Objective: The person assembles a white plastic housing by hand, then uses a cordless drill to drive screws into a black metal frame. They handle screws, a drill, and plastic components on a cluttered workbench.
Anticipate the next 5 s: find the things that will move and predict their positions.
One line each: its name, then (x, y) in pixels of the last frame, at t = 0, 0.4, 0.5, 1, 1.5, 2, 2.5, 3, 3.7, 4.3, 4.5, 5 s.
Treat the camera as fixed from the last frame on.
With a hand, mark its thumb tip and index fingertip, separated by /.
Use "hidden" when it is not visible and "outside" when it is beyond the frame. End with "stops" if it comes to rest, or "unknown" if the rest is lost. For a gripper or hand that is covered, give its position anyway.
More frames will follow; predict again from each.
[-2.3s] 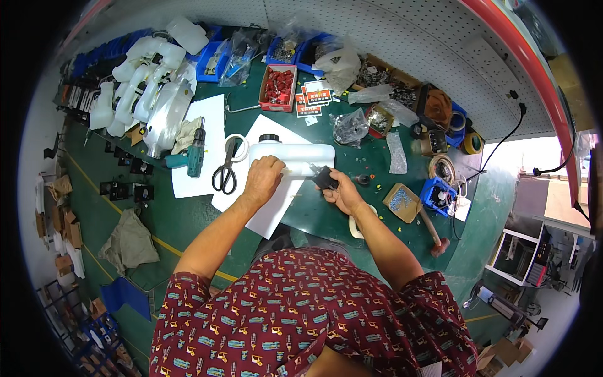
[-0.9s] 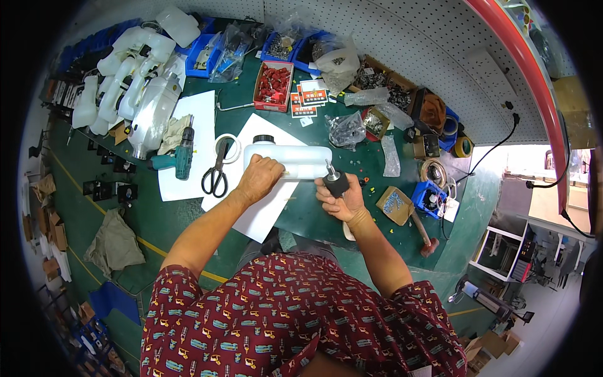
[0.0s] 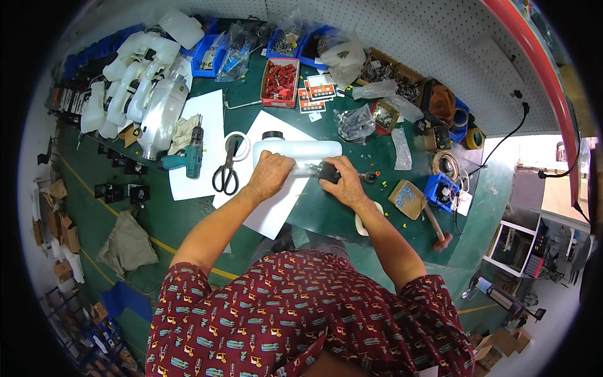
right hand: (324, 182)/(326, 161) (318, 182)/(321, 160) (317, 182)/(320, 159) (314, 181)/(316, 160) (313, 181)/(313, 161) (311, 183)/(310, 163) (312, 183)/(313, 165) (310, 184)/(313, 168) (310, 186)/(312, 171) (312, 187)/(315, 173) (312, 184)/(314, 170) (309, 184)/(310, 171)

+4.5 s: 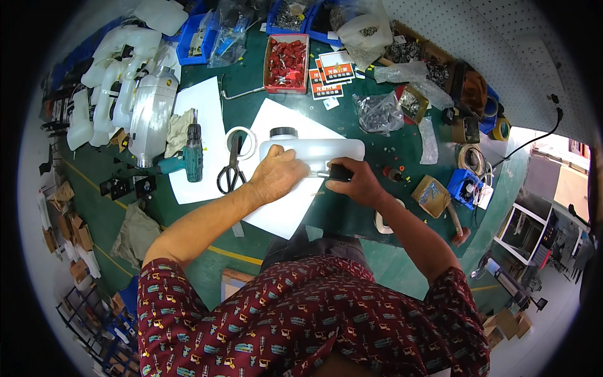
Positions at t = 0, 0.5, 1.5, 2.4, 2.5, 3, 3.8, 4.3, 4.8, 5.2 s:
small black pump with metal fitting: (339, 173) (337, 172) (335, 179) (338, 172) (340, 171) (341, 171) (344, 169) (313, 192) (310, 188) (310, 188)
white double-sided tape roll: (240, 143) (240, 143) (240, 143) (240, 143) (240, 143) (240, 143) (240, 143) (240, 143) (240, 143) (250, 111)
left hand: (298, 173)/(302, 173) (301, 176)/(301, 175) (303, 181)/(304, 177) (294, 169)/(289, 136) (293, 168)/(283, 135) (287, 178)/(261, 161) (327, 156)/(328, 168) (313, 188)/(297, 186) (255, 165)/(254, 160) (257, 135)/(254, 124)
right hand: (330, 187)/(332, 169) (326, 187)/(328, 170) (330, 190)/(329, 168) (342, 172)/(336, 150) (342, 171)/(337, 148) (341, 170)/(344, 135) (345, 175)/(364, 142) (368, 215)/(368, 206) (346, 197)/(345, 189) (329, 188)/(330, 176)

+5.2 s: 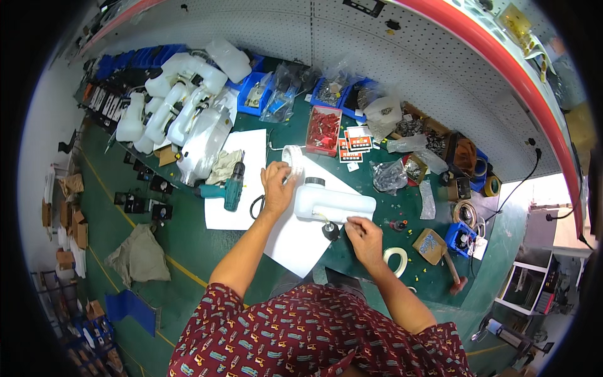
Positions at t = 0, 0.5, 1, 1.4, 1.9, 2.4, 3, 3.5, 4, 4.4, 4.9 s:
white double-sided tape roll: (293, 161) (310, 173) (302, 174) (265, 167) (279, 180) stops
strip of double-sided tape: hidden hidden (319, 189) (346, 184) (336, 203) (337, 216) (346, 225) (356, 232) (348, 220) (347, 213) (345, 213)
left hand: (295, 181)/(294, 172) (311, 198)/(313, 185) (306, 189)/(302, 182) (269, 167)/(263, 158) (320, 198)/(321, 198) (329, 211)/(329, 215) (341, 220)/(338, 220) (350, 230)/(352, 232) (349, 225)/(350, 229) (349, 216)/(352, 221) (349, 214)/(353, 222)
right hand: (348, 228)/(349, 218) (328, 184)/(335, 162) (328, 192)/(330, 186) (356, 191)/(355, 189) (343, 211)/(344, 203) (337, 223)/(339, 215) (344, 232)/(349, 224) (359, 234)/(363, 215) (369, 214)/(366, 200) (360, 210)/(358, 192) (352, 211)/(354, 189)

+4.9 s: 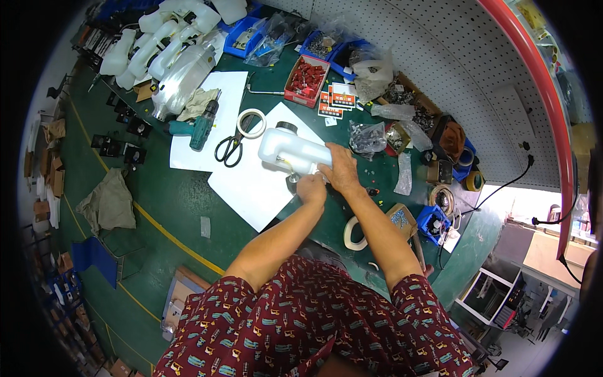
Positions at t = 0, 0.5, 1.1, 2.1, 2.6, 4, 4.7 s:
small black pump with metal fitting: (293, 181) (295, 180) (313, 189) (322, 169) stops
left hand: (319, 172)/(322, 182) (311, 181)/(304, 185) (308, 187)/(308, 188) (313, 171)/(316, 179) (314, 170)/(316, 179) (302, 166)/(304, 179) (313, 201)/(312, 209)
right hand: (322, 168)/(328, 145) (321, 168)/(327, 147) (320, 167)/(327, 145) (334, 170)/(324, 142) (332, 175)/(325, 143) (313, 186)/(336, 155) (337, 233)/(345, 231)

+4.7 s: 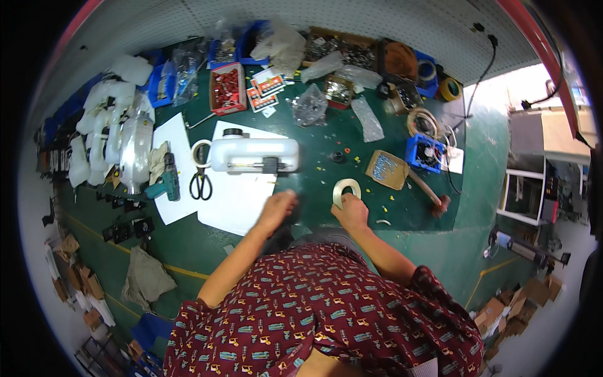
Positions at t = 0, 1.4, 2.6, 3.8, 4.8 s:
clear yellowish tape roll: (347, 193) (273, 215) (278, 213) (281, 209) (284, 197)
left hand: (289, 192)/(296, 198) (266, 204)/(269, 214) (274, 202)/(274, 210) (283, 177)/(285, 190) (286, 173)/(288, 184)
right hand: (332, 208)/(340, 202) (276, 129)/(279, 129) (285, 175)/(273, 140) (285, 173)/(275, 136) (280, 171)/(275, 131)

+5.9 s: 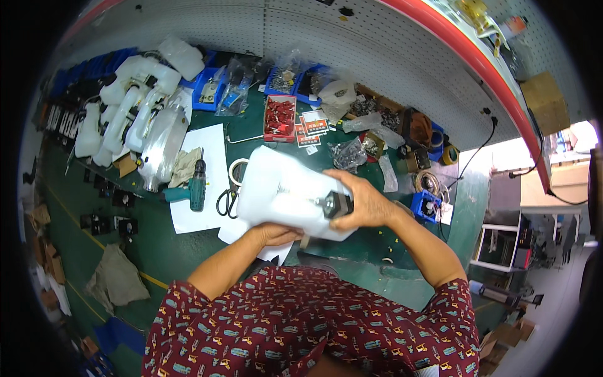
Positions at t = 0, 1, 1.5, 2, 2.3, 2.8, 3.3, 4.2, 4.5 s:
small black pump with metal fitting: (337, 205) (315, 214) (311, 208) (313, 209) stops
clear yellowish tape roll: (305, 239) (323, 171) (320, 188) (313, 238) (309, 240) (306, 237) (312, 240) stops
black scissors: (229, 198) (229, 198) (229, 198) (229, 198) (229, 198) (229, 198) (229, 198) (259, 228) (282, 220)
left hand: (302, 211)/(314, 208) (332, 152)/(334, 157) (328, 169)/(328, 185) (314, 236)/(317, 239) (312, 244)/(314, 246) (311, 243)/(314, 243) (250, 217)/(245, 209) (244, 242)/(249, 234) (268, 229)/(269, 225)
right hand: (336, 224)/(329, 172) (314, 224)/(316, 193) (311, 217)/(321, 187) (311, 220)/(315, 187) (310, 218)/(317, 187) (335, 221)/(345, 200) (320, 229)/(315, 229) (314, 231)/(315, 223) (314, 232)/(311, 224)

